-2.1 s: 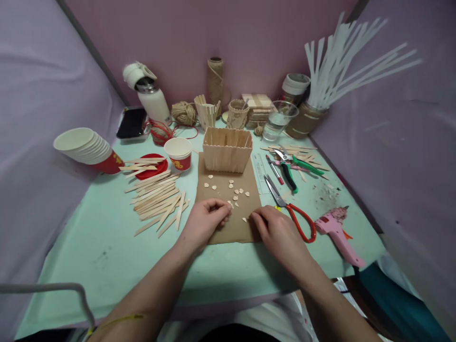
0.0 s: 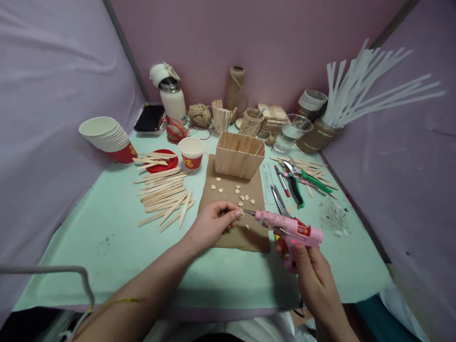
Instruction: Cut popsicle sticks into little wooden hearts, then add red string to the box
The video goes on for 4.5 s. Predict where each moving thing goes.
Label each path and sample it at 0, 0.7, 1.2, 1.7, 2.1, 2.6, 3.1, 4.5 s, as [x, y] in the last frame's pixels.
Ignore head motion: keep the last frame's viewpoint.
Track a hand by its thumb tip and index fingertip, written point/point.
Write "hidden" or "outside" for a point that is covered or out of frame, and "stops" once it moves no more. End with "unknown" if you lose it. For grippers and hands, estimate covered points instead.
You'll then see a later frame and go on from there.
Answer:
pink hot glue gun: [291, 234] [290, 234] [291, 235] [324, 242] [345, 246] [343, 249] stops
small wooden half-heart piece: [247, 226] [247, 226] [247, 226] [247, 226] [247, 226] [247, 226] [248, 213] [242, 217]
left hand: [245, 210]/[241, 216] [244, 210]/[241, 215] [242, 209]/[239, 214] [238, 203]/[236, 209] [238, 204]/[236, 209] [239, 208]/[237, 214] [239, 209]/[238, 215] [240, 215]/[239, 222]

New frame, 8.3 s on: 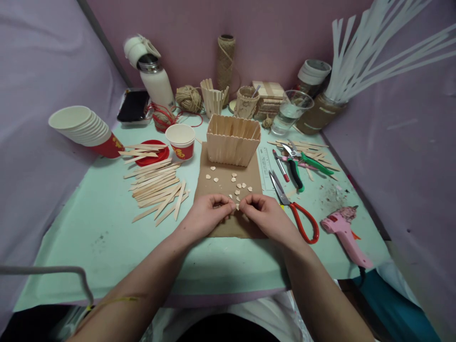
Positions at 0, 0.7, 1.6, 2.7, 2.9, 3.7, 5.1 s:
small wooden half-heart piece: [237, 206] [237, 206] [237, 207] [239, 211] [239, 211] [245, 226] [239, 218]
small wooden half-heart piece: [239, 206] [239, 206] [238, 207] [241, 211] [242, 211] [247, 226] [241, 218]
left hand: [237, 206]/[235, 210] [237, 206]/[235, 211] [238, 206]/[235, 211] [232, 197]/[231, 207] [234, 200]/[232, 208] [233, 200]/[232, 202] [241, 214]/[234, 219]
right hand: [239, 204]/[240, 211] [240, 204]/[240, 211] [240, 205]/[241, 212] [243, 208]/[243, 216] [244, 208]/[244, 216] [257, 234]/[245, 233] [252, 226]/[243, 223]

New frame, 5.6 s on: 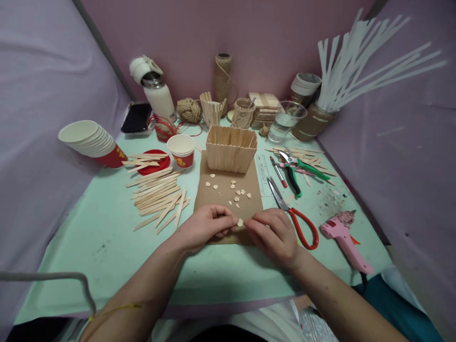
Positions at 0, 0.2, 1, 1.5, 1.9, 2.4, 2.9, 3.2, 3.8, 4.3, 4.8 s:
left hand: [241, 219]/[234, 226] [241, 219]/[234, 226] [240, 214]/[239, 217] [241, 217]/[239, 223] stops
right hand: [252, 227]/[245, 224] [252, 226]/[245, 223] [244, 216]/[247, 221] stops

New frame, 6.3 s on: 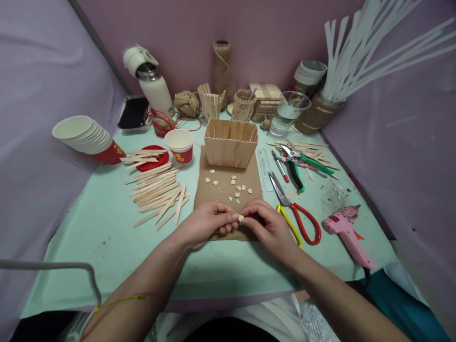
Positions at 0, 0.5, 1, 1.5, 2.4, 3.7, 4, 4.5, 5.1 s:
small wooden half-heart piece: [240, 219] [240, 221] [240, 221] [240, 220] [239, 215] [248, 201] stops
small wooden half-heart piece: [242, 219] [242, 221] [242, 221] [242, 220] [241, 215] [250, 201] [249, 204] stops
left hand: [243, 214]/[239, 224] [243, 217]/[238, 225] [243, 217]/[238, 226] [243, 216]/[238, 225] [243, 211]/[239, 222] [179, 172]/[171, 170] [183, 172]/[176, 170] [176, 168]/[178, 172] [180, 172]/[180, 174]
right hand: [243, 216]/[241, 220] [243, 217]/[241, 221] [243, 218]/[242, 222] [243, 218]/[240, 219] [242, 218]/[239, 217] [250, 202]/[249, 202] [250, 203]/[247, 201] [279, 192]/[278, 207] [275, 199]/[282, 216]

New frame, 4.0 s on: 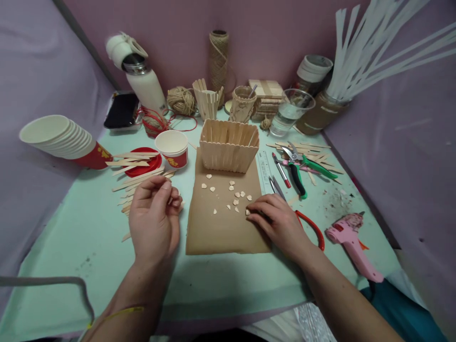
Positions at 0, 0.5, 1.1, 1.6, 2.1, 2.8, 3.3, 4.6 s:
popsicle stick box: [229, 147] [229, 147] [229, 147] [229, 147] [229, 147] [229, 147] [229, 147] [235, 203]
left hand: [175, 183]/[166, 180] [167, 179]/[169, 183] [171, 185]/[172, 186] [153, 187]/[160, 185] [158, 185]/[167, 182] outside [133, 224]/[99, 198] [212, 268]/[174, 153]
right hand: [250, 213]/[247, 211] [283, 204]/[282, 221] [278, 211]/[286, 231] [284, 212]/[289, 232] [287, 212]/[291, 229] outside [421, 262]/outside [258, 242]/[268, 126]

